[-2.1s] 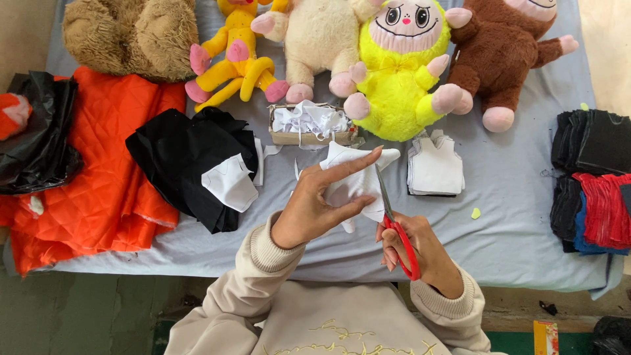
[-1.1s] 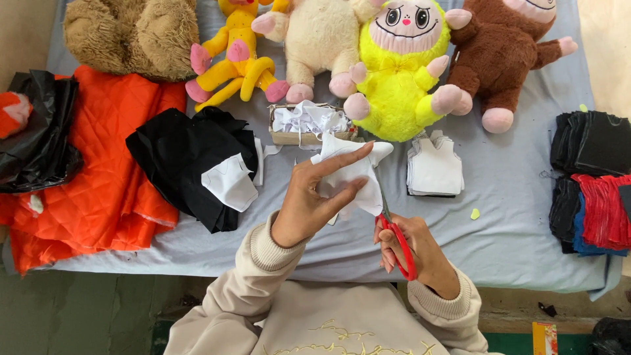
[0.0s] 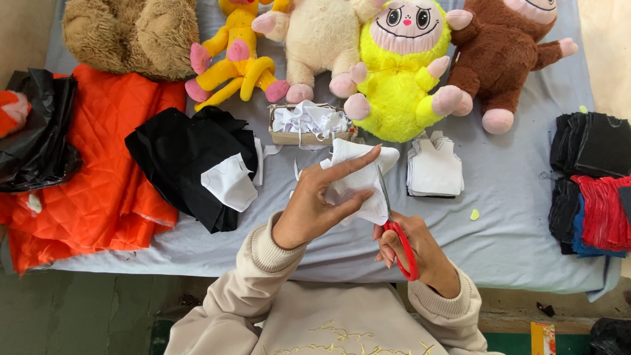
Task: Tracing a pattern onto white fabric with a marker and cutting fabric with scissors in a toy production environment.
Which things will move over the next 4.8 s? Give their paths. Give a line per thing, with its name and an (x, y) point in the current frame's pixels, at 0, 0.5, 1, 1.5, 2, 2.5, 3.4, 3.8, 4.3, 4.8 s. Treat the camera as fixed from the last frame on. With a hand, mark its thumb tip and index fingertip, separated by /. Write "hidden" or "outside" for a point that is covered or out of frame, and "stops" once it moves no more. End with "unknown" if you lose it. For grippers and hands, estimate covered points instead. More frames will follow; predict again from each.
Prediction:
red-handled scissors: (389, 219) (390, 219) (391, 219) (389, 219) (390, 219) (392, 218) (392, 217) (392, 217) (390, 215) (385, 203)
left hand: (367, 188)/(371, 151) (363, 189)/(366, 148) (362, 190)/(364, 148) (362, 191)/(364, 146) (364, 192)/(365, 145) (367, 194)/(368, 144) (366, 195)/(366, 140) (365, 196)/(366, 139) (364, 196)/(365, 136) (311, 173)/(335, 160)
right hand: (381, 233)/(374, 246) (381, 233)/(375, 245) (381, 232)/(376, 245) (379, 232)/(374, 245) (383, 235)/(374, 242) (385, 232)/(376, 242) (385, 229)/(383, 246) (384, 229)/(383, 246) (382, 228)/(380, 243) (385, 211)/(372, 231)

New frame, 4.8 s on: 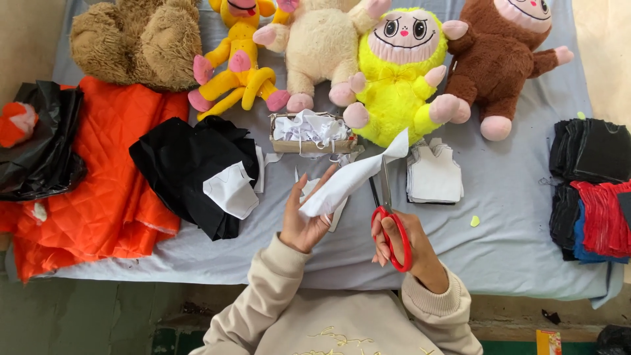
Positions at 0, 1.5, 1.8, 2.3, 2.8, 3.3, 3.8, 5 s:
red-handled scissors: (384, 209) (381, 216) (378, 219) (375, 224) (372, 225) (381, 213) stops
white fabric piece with traced pattern: (347, 180) (338, 162) (329, 165) (334, 165) (335, 162) (340, 169) (343, 172) (337, 172)
left hand: (310, 179)/(334, 166) (345, 174)/(341, 148) (356, 170)/(342, 148) (369, 181)/(356, 152) (365, 179)/(348, 146) (365, 190)/(350, 161) stops
right hand: (384, 217)/(371, 236) (374, 226)/(365, 243) (373, 235)/(359, 246) (378, 243)/(349, 246) (378, 244)/(349, 249) (387, 232)/(353, 235) (390, 234)/(354, 233) (386, 237)/(359, 238)

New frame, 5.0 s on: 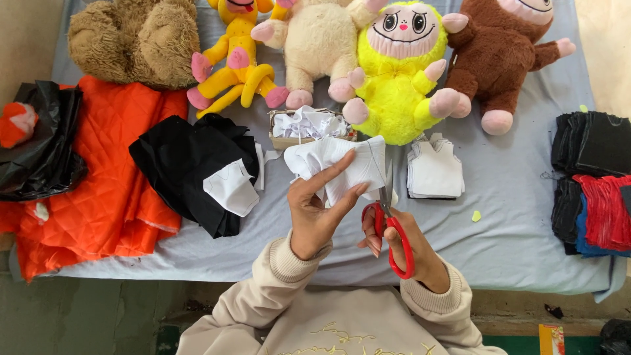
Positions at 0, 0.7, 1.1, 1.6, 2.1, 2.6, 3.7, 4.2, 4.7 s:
left hand: (366, 190)/(351, 160) (367, 191)/(344, 151) (365, 191)/(342, 151) (365, 193)/(342, 153) (367, 193)/(343, 151) stops
right hand: (388, 232)/(361, 234) (383, 234)/(363, 234) (381, 233)/(364, 235) (381, 232)/(368, 237) (378, 230)/(369, 238) (378, 227)/(369, 240) stops

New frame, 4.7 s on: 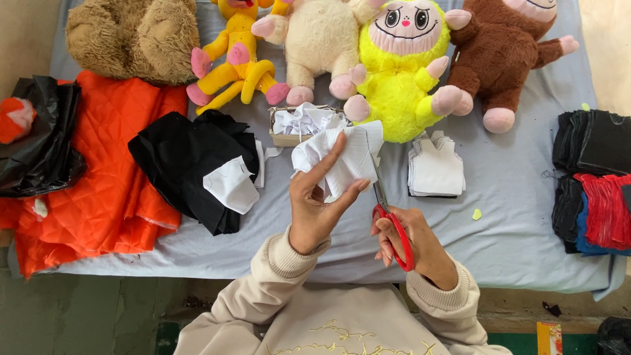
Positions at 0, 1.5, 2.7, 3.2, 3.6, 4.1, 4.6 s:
white fabric piece with traced pattern: (340, 158) (343, 169) (343, 168) (341, 168) (344, 170) (348, 174) (349, 174)
left hand: (370, 189)/(345, 143) (374, 195)/(352, 152) (374, 193)/(350, 150) (372, 193)/(349, 150) (374, 197)/(353, 153) (378, 201)/(359, 157) (379, 201)/(360, 157)

